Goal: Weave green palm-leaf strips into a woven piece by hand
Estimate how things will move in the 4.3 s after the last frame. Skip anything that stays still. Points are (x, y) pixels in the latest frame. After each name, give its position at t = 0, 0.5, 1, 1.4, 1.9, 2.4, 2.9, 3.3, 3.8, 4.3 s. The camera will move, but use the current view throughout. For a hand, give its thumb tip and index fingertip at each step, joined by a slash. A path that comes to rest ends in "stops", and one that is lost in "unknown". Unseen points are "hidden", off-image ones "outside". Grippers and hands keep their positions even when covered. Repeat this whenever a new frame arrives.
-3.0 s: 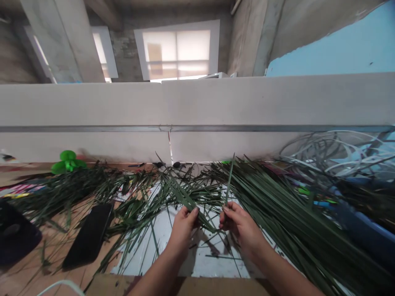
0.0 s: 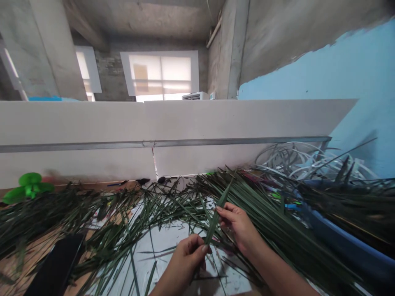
green palm-leaf strip: (216, 218) (224, 221) (230, 223) (212, 214) (205, 227) (214, 229) (214, 229) (215, 229) (208, 222) (209, 222)
left hand: (210, 243)/(203, 254) (218, 254)/(206, 260) unknown
right hand: (214, 208)/(219, 215) (235, 190)/(238, 196) (247, 183)/(247, 184) (216, 204)/(216, 204) (205, 221)/(205, 219) (224, 200)/(228, 200) (224, 201)/(228, 201) (224, 200)/(228, 201) (208, 218)/(208, 218) (209, 215)/(210, 216)

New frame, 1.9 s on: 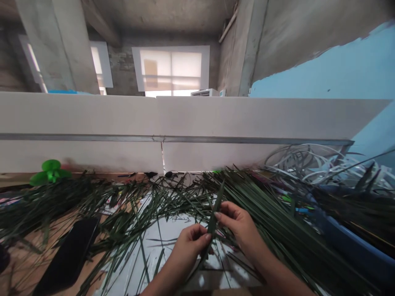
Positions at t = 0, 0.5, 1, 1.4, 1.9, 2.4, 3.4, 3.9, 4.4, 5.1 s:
green palm-leaf strip: (214, 220) (222, 223) (223, 223) (223, 223) (217, 215) (217, 216) (213, 218) (210, 220) (215, 213) (212, 213)
left hand: (216, 233)/(210, 241) (221, 243)/(219, 240) (219, 243)/(217, 239) (221, 245)/(215, 242) (216, 233)/(209, 239) (212, 232)/(208, 226) (212, 228)/(209, 233) (212, 228)/(204, 233) (210, 230)/(204, 236) (208, 227)/(203, 233)
right hand: (214, 214)/(214, 213) (234, 196)/(238, 196) (233, 197)/(237, 198) (233, 196)/(237, 198) (217, 212)/(217, 212) (218, 209)/(218, 210) (212, 218)/(213, 217) (208, 228)/(210, 229) (210, 228)/(207, 221) (209, 228)/(208, 227)

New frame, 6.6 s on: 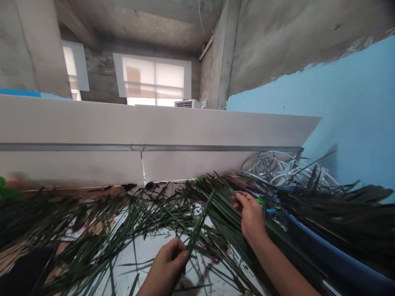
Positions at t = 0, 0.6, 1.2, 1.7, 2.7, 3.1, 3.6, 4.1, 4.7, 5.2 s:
green palm-leaf strip: (196, 232) (191, 226) (198, 227) (210, 232) (195, 229) (193, 229) (173, 217) (174, 217) (176, 219) (175, 220)
green palm-leaf strip: hidden hidden hidden hidden (183, 233) (185, 234) (172, 220) stops
pink utility knife: hidden hidden hidden hidden hidden hidden hidden (205, 251) (208, 248) (213, 250)
left hand: (194, 250)/(184, 258) (189, 244)/(182, 253) (193, 255)/(190, 268) (201, 254)/(192, 267) (186, 241)/(182, 251) (187, 239)/(184, 248) (172, 232)/(168, 238) (174, 233)/(169, 239) (173, 238)/(171, 241) (173, 237)/(170, 241)
right hand: (232, 193)/(233, 195) (188, 244)/(187, 244) (193, 238)/(194, 238) (223, 201)/(225, 203) (186, 237)/(189, 240) (189, 232)/(192, 236) (213, 226)/(210, 227) (215, 253)/(212, 250) (212, 251)/(206, 246) (218, 248)/(214, 250)

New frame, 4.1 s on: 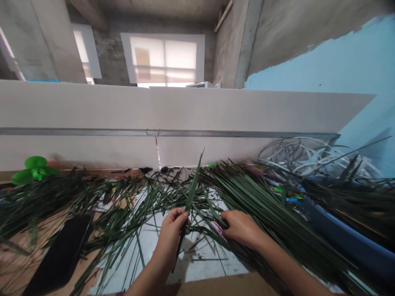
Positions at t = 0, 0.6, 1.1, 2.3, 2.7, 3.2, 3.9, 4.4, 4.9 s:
green palm-leaf strip: (191, 197) (192, 200) (191, 201) (196, 206) (201, 210) (200, 218) hidden hidden hidden
green palm-leaf strip: (189, 201) (191, 202) (189, 202) (195, 207) (200, 212) (198, 220) hidden hidden hidden
left hand: (191, 212)/(187, 217) (191, 216)/(188, 219) (191, 215)/(187, 218) (197, 218)/(192, 220) (201, 223)/(196, 226) (203, 224)/(197, 228) (186, 222)/(190, 215) (195, 222)/(198, 220) (182, 208)/(182, 212)
right hand: (230, 232)/(226, 230) (226, 230)/(220, 225) (232, 228)/(228, 230) (205, 218)/(203, 228) (203, 220)/(197, 228) (201, 220)/(203, 236) (216, 211)/(210, 212) (207, 214)/(204, 219) (202, 200)/(202, 198)

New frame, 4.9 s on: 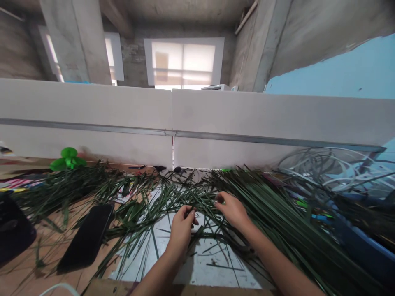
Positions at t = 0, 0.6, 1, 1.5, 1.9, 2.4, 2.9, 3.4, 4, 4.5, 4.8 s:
green palm-leaf strip: hidden (220, 196) (224, 193) (200, 214) (203, 214) (204, 218) hidden hidden (213, 195) (208, 196) (214, 197)
green palm-leaf strip: hidden (194, 206) (192, 203) (197, 209) (196, 211) (197, 214) (178, 187) hidden hidden hidden hidden
left hand: (198, 209)/(197, 213) (200, 209)/(198, 214) (202, 211)/(198, 213) (199, 208)/(205, 215) (198, 207)/(201, 212) (199, 207)/(203, 216) (177, 192)/(180, 202) (140, 213)/(138, 211) (215, 206)/(217, 205) (213, 205)/(210, 208) (218, 209)/(212, 213)
right hand: (217, 204)/(216, 201) (219, 198)/(221, 204) (222, 195)/(223, 197) (202, 221)/(202, 221) (204, 215)/(209, 220) (206, 218)/(211, 221) (223, 207)/(221, 208) (228, 215)/(224, 215) (219, 213)/(221, 206) (215, 219)/(216, 210) (216, 208)/(216, 207)

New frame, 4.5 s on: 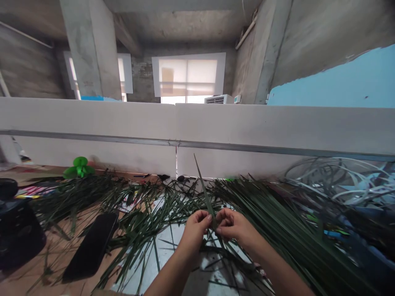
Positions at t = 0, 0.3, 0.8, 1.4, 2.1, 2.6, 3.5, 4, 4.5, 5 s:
green palm-leaf strip: (210, 207) (216, 208) (218, 206) (218, 206) (227, 207) (225, 205) (224, 209) (223, 206) (219, 204) (198, 202)
left hand: (214, 216)/(212, 220) (220, 220)/(214, 225) (216, 222)/(214, 227) (218, 219)/(217, 225) (224, 221)/(221, 226) (223, 222)/(218, 224) (227, 225)/(218, 223) (223, 222)/(217, 223) (219, 223)/(215, 225) (212, 213)/(206, 216)
right hand: (217, 231)/(218, 222) (218, 219)/(218, 218) (219, 221)/(222, 223) (219, 213)/(217, 213) (224, 207)/(229, 213) (222, 210)/(225, 213) (223, 211)/(228, 215) (222, 212)/(226, 215) (218, 218)/(223, 220) (212, 223)/(216, 223)

